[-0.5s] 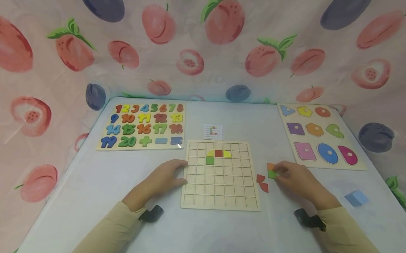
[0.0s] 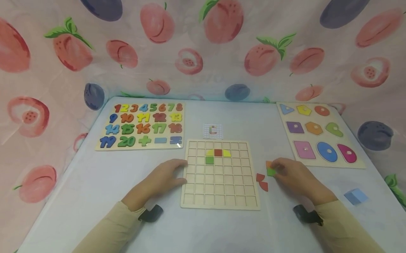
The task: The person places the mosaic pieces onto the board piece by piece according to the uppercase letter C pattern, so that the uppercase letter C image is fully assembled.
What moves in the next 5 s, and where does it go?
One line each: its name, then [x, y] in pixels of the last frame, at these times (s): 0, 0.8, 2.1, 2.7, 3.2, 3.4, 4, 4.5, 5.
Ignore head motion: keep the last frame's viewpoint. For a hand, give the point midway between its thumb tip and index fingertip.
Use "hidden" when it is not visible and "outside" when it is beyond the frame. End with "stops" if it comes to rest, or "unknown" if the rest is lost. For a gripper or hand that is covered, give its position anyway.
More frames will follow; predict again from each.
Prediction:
green square tile: [271, 172] [264, 165] [265, 167] [262, 164] [248, 162] [241, 163] [222, 164] [212, 168] [210, 169]
orange square tile: [270, 164] [261, 157] stops
right hand: [272, 171] [266, 163] [268, 167] [264, 164] [251, 162] [244, 162] [226, 164] [216, 166] [214, 168]

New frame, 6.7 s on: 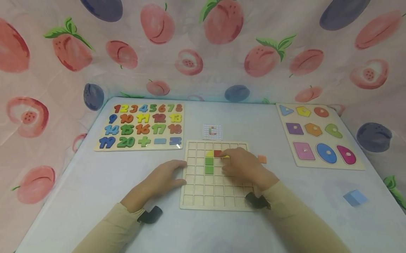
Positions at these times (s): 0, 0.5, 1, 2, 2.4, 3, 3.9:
red quarter-circle tile: [259, 180] [259, 180] [259, 180] [259, 178] [259, 177] [259, 173] [244, 171]
right hand: [223, 162] [241, 159] [255, 161] [258, 173] [258, 174] [260, 174] [244, 171]

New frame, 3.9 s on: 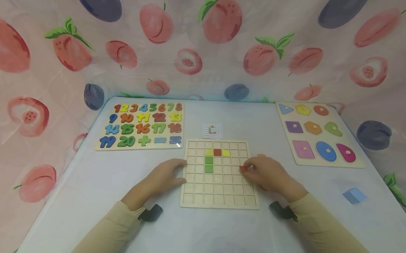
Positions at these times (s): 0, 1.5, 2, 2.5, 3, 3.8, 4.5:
red quarter-circle tile: [244, 169] [210, 177] stops
right hand: [243, 170] [211, 178] [211, 177] [212, 177] [210, 174] [229, 168] [254, 162]

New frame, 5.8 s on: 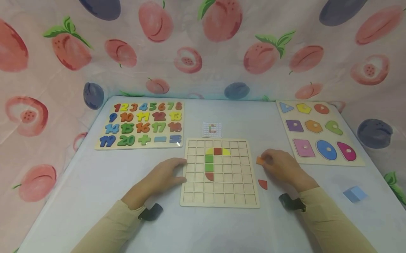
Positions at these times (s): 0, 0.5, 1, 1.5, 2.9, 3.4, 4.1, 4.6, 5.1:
orange square tile: [261, 161] [253, 162] [241, 166] [233, 169] [223, 175] [221, 175] [218, 177] stops
right hand: [263, 160] [254, 161] [241, 164] [235, 167] [225, 174] [224, 174] [220, 176] [219, 176] [227, 170]

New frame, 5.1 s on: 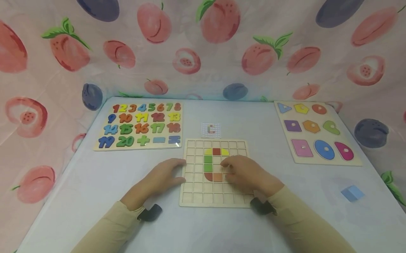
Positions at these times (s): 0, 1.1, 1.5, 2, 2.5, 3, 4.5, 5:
red quarter-circle tile: hidden hidden [261, 183] [262, 179] [259, 174] [257, 173] [255, 168] [256, 167]
right hand: [225, 170] [255, 173] [260, 176] [264, 173] [263, 166] [257, 169] [254, 166] [255, 165]

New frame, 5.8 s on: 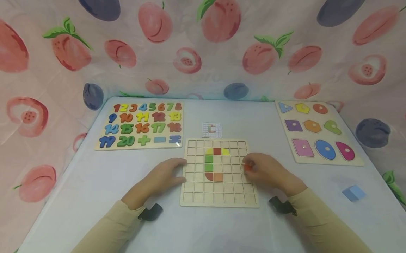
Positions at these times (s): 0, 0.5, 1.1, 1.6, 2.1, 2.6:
red quarter-circle tile: [247, 167] [240, 171] [233, 174] [230, 176] stops
right hand: [246, 168] [238, 170] [232, 173] [228, 174] stops

